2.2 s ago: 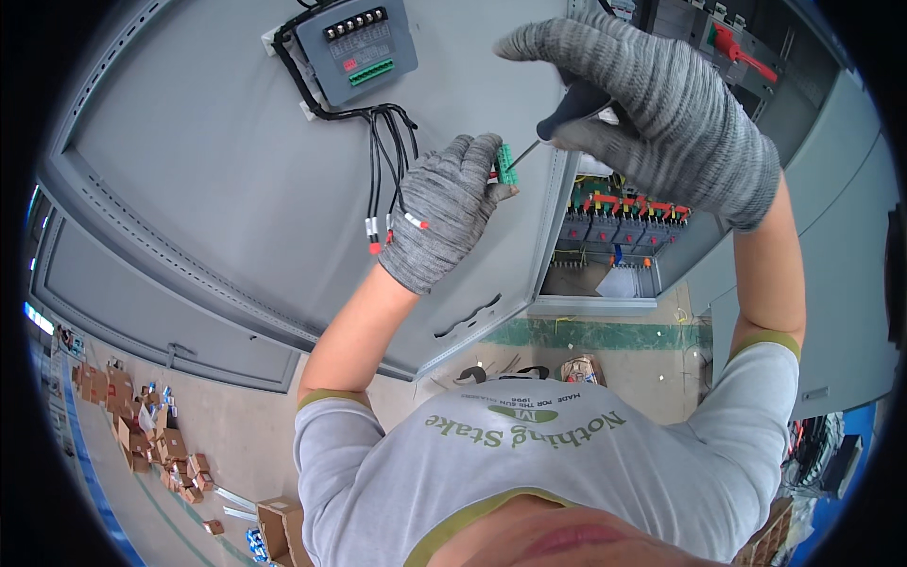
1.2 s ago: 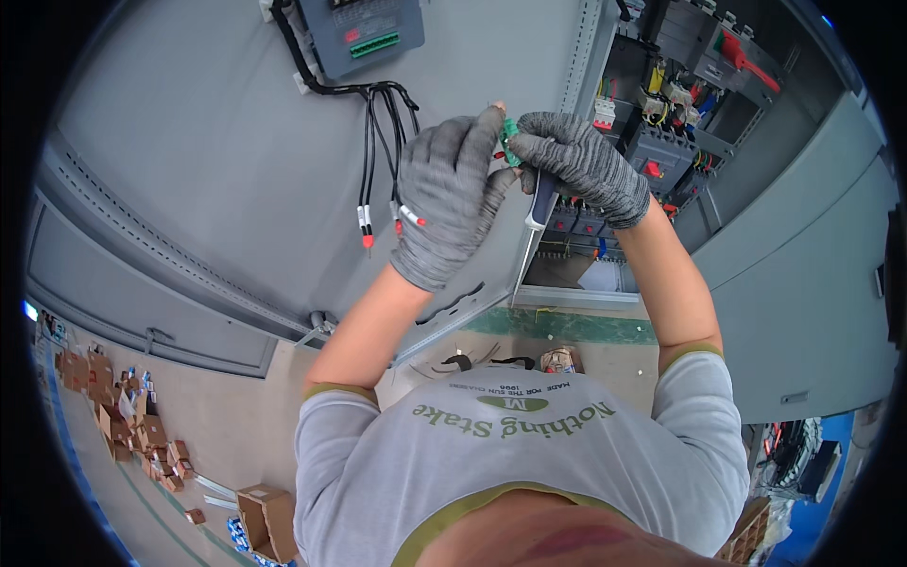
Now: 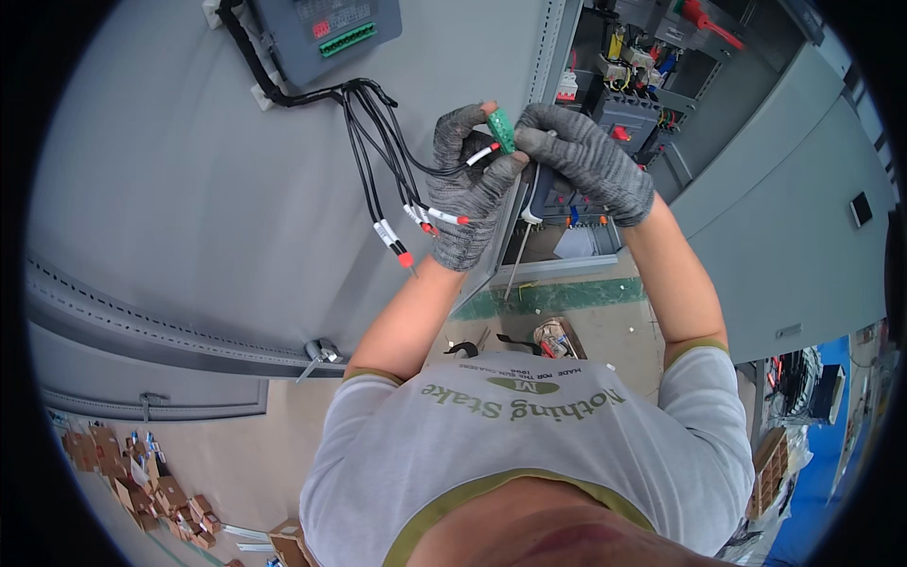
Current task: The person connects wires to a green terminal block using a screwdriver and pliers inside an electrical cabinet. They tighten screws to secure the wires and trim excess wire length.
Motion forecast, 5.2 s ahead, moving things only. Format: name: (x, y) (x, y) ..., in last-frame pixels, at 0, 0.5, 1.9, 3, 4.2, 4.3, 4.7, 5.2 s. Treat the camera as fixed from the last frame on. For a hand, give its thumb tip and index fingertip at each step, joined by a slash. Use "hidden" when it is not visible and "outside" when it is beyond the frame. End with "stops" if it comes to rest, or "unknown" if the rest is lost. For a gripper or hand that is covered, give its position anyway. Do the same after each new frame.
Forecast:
blue and white screwdriver: (533, 207) (621, 142) (584, 138) (564, 147) (545, 108) (552, 103) (534, 106) (534, 111)
left hand: (525, 162)/(485, 108) (516, 163)/(486, 101) (521, 158)/(510, 103) (519, 155)/(517, 105) (516, 175)/(475, 118) (503, 187)/(468, 138) (403, 211)/(390, 204) (412, 211)/(400, 200)
right hand: (523, 134)/(524, 143) (662, 164)/(667, 127) (613, 155)/(621, 139) (624, 181)/(589, 141) (513, 119)/(501, 118) (515, 116)/(504, 116) (499, 116)/(487, 117) (495, 122)/(487, 120)

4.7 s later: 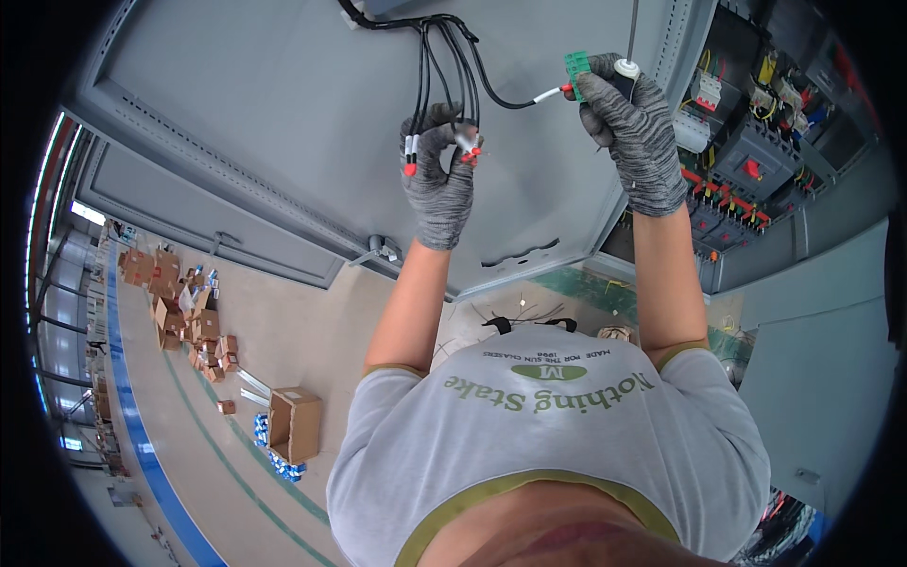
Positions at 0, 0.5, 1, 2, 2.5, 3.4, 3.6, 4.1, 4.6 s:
green terminal block: (578, 75) (576, 78) (567, 81) (576, 75) (573, 68) (589, 75) (586, 78) (608, 69) (612, 57)
blue and white screwdriver: (625, 75) (625, 81) (616, 87) (620, 81) (621, 70) (639, 67) (635, 67) (662, 65) (667, 56)
black wire with white label and red ferrule: (540, 98) (541, 101) (533, 106) (547, 96) (544, 94) (560, 95) (555, 98) (574, 90) (579, 80)
black wire with white label and red ferrule: hidden hidden hidden (512, 113) (508, 101) hidden hidden (489, 129) (463, 132)
left hand: (477, 140)/(463, 129) (480, 142)/(470, 127) (483, 150)/(468, 131) (533, 102)/(530, 86) (538, 81)/(530, 68) (538, 102)/(546, 84) (536, 106)/(548, 86) (482, 128)/(477, 120) (472, 136)/(464, 128)
right hand: (581, 74)/(575, 74) (577, 79)/(576, 77) (567, 87)/(568, 83) (578, 77)/(575, 78) (573, 66)/(570, 53) (605, 68)/(584, 72) (601, 71)/(581, 70) (621, 60)/(607, 58) (629, 52)/(610, 46)

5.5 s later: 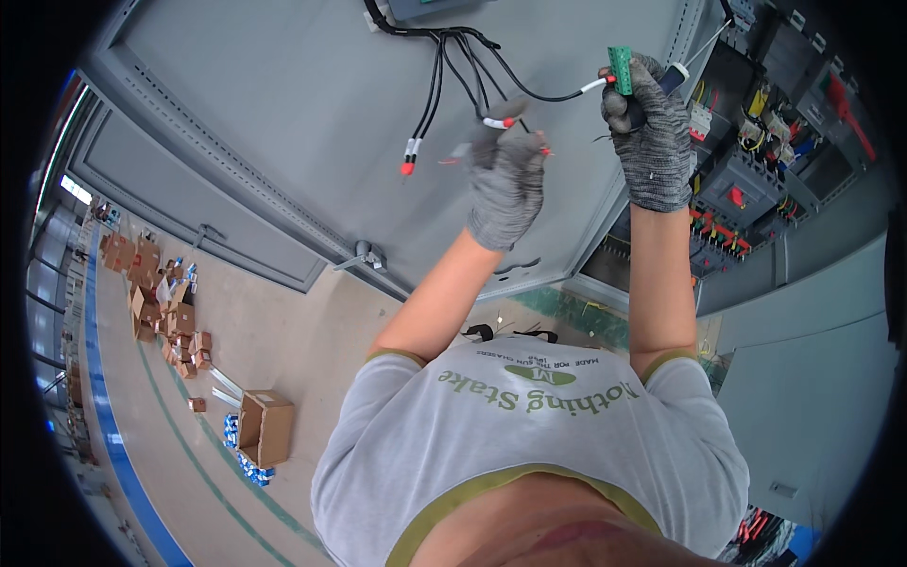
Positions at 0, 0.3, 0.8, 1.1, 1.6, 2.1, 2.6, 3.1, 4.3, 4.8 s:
green terminal block: (621, 71) (597, 82) (585, 93) (584, 95) (567, 104) (562, 109) (524, 77) (469, 45) (550, 100) (560, 103)
blue and white screwdriver: (673, 78) (653, 80) (640, 84) (640, 84) (624, 86) (620, 96) (576, 43) (524, 7) (606, 94) (617, 104)
black wire with white label and red ferrule: (588, 88) (564, 104) (567, 111) (566, 112) (549, 117) (540, 127) (514, 106) (488, 85) (525, 126) (535, 126)
black wire with white label and red ferrule: (536, 142) (538, 105) (563, 104) (561, 106) (544, 114) (536, 123) (514, 100) (478, 78) (523, 117) (534, 119)
left hand: (537, 144)/(537, 136) (530, 119)/(533, 105) (552, 119)/(553, 103) (544, 117)/(546, 106) (542, 122)/(540, 107) (533, 134)/(522, 127) (501, 113)/(507, 108) (470, 85)/(444, 61) (507, 125)/(510, 114) (520, 120)/(522, 114)
right hand: (636, 68)/(621, 59) (611, 72)/(596, 72) (599, 84)/(585, 86) (592, 84)/(578, 87) (577, 91)/(563, 96) (571, 99)/(563, 102) (530, 59)/(526, 69) (480, 26)/(498, 59) (566, 96)/(548, 105) (574, 102)/(563, 113)

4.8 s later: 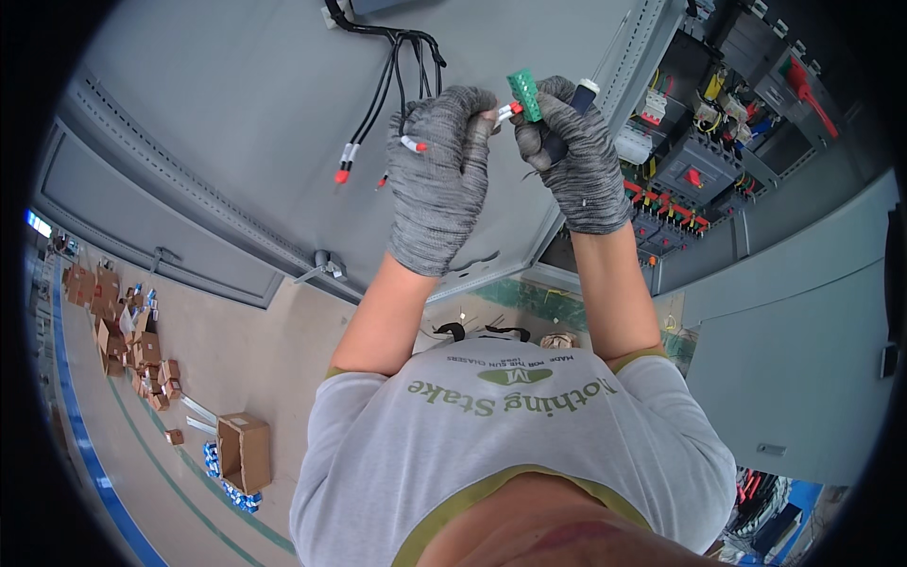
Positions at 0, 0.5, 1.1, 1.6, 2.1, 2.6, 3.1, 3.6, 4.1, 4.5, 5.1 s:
green terminal block: (526, 95) (514, 99) (514, 105) (511, 101) (502, 113) (504, 108) (507, 97) (512, 97) (505, 93) stops
blue and white screwdriver: (584, 95) (575, 98) (582, 101) (576, 98) (563, 100) (562, 100) (644, 145) (618, 134) (600, 122) (614, 119) (615, 122)
left hand: (486, 114)/(487, 107) (486, 104)/(478, 93) (493, 124)/(491, 118) (499, 122)/(488, 71) (495, 130)/(517, 80) (490, 124)/(509, 92) (501, 114)/(525, 82) (500, 114)/(526, 84) (498, 106)/(518, 76) (509, 105)/(528, 78) (503, 100)/(523, 68)
right hand: (540, 93)/(529, 105) (528, 97)/(515, 108) (529, 102)/(518, 117) (527, 100)/(516, 108) (518, 104)/(510, 120) (535, 100)/(539, 111) (676, 185)/(684, 154) (649, 171)/(652, 138) (636, 168)/(634, 106) (640, 150)/(623, 86) (648, 152)/(639, 96)

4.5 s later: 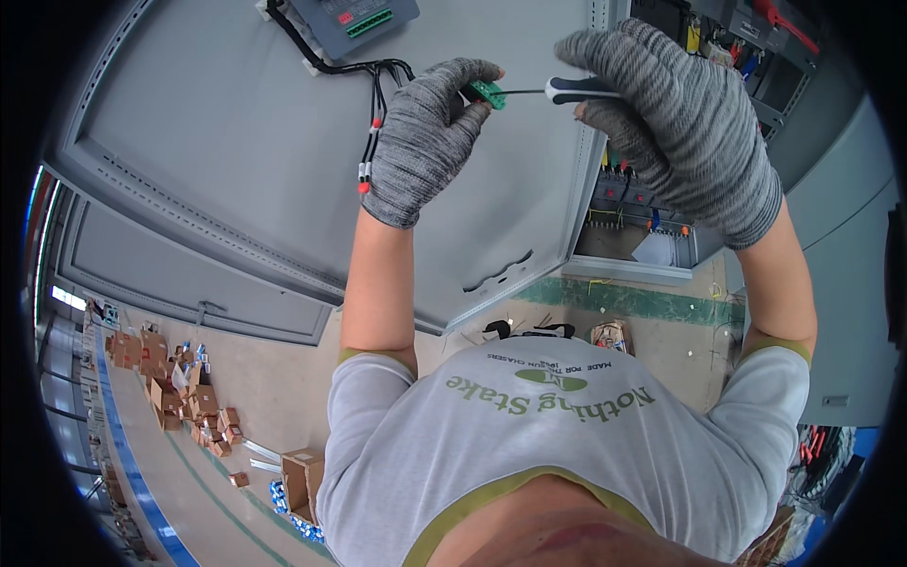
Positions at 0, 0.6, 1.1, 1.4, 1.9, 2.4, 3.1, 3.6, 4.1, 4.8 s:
green terminal block: (488, 94) (483, 91) (478, 91) (481, 90) (493, 93) (488, 90) (491, 87) (513, 86) (484, 88) (504, 98)
blue and white screwdriver: (565, 91) (570, 94) (568, 89) (569, 92) (578, 98) (569, 104) (541, 91) (576, 109) (565, 109) (551, 108)
left hand: (486, 107)/(496, 78) (480, 103)/(490, 70) (482, 103)/(491, 70) (483, 106)/(495, 72) (491, 105)/(504, 73) (487, 103)/(502, 70) (502, 106)/(491, 64) (520, 94)/(517, 66) (458, 104)/(455, 80) (504, 101)/(507, 71)
right hand: (600, 112)/(562, 59) (611, 113)/(581, 63) (597, 115)/(591, 54) (603, 126)/(591, 53) (589, 124)/(607, 90) (607, 129)/(602, 103) (590, 134)/(588, 109) (584, 148)/(582, 124) (562, 161)/(555, 132) (554, 156)/(548, 128)

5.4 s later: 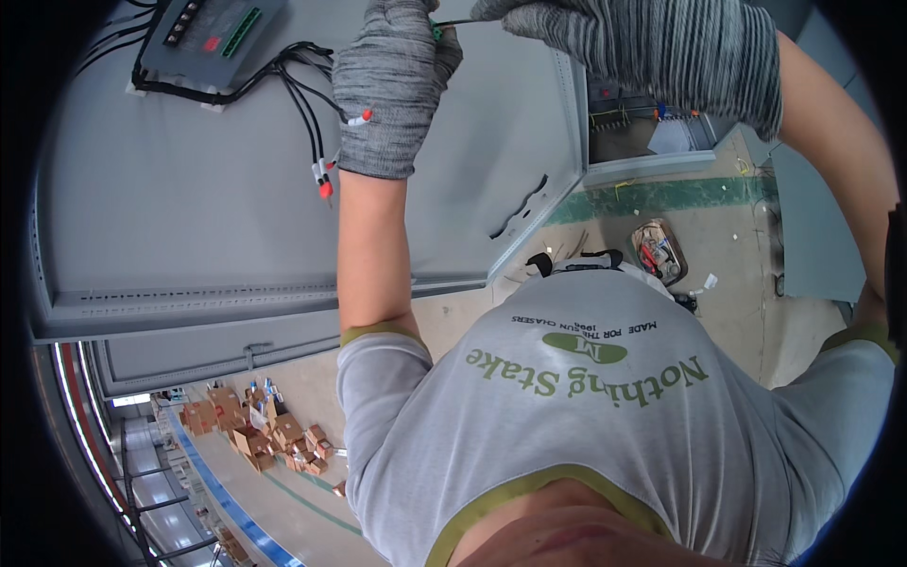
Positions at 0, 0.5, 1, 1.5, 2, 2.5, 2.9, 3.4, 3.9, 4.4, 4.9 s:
green terminal block: (437, 31) (399, 35) outside outside outside (411, 3) outside outside (417, 1) stops
blue and white screwdriver: (485, 14) outside outside outside outside outside outside outside outside stops
black wire with white label and red ferrule: hidden (402, 58) (422, 31) (421, 34) (425, 35) (419, 45) (424, 35) (426, 32) (421, 46) (419, 46) (414, 49)
black wire with white label and red ferrule: hidden hidden (410, 25) (411, 32) (415, 30) (411, 37) (413, 25) (416, 29) (411, 40) (408, 42) (403, 45)
black wire with white label and red ferrule: hidden hidden (385, 130) (385, 130) (399, 120) (358, 33) (371, 44) (375, 35) (374, 39) (369, 47) (363, 49)
left hand: (447, 30)/outside (448, 49)/outside (475, 155)/(451, 139) (414, 133)/(370, 126) (419, 119)/(394, 101) (388, 47)/(373, 34) (389, 51)/(381, 35) (390, 52)/(381, 40) (389, 60)/(382, 52) (383, 62)/(376, 52) (377, 58)/(371, 47)
right hand: (533, 52)/(511, 16) (425, 31)/(434, 3) outside outside outside outside/(421, 2) outside outside outside/(429, 5) outside/(428, 4) outside/(426, 7)

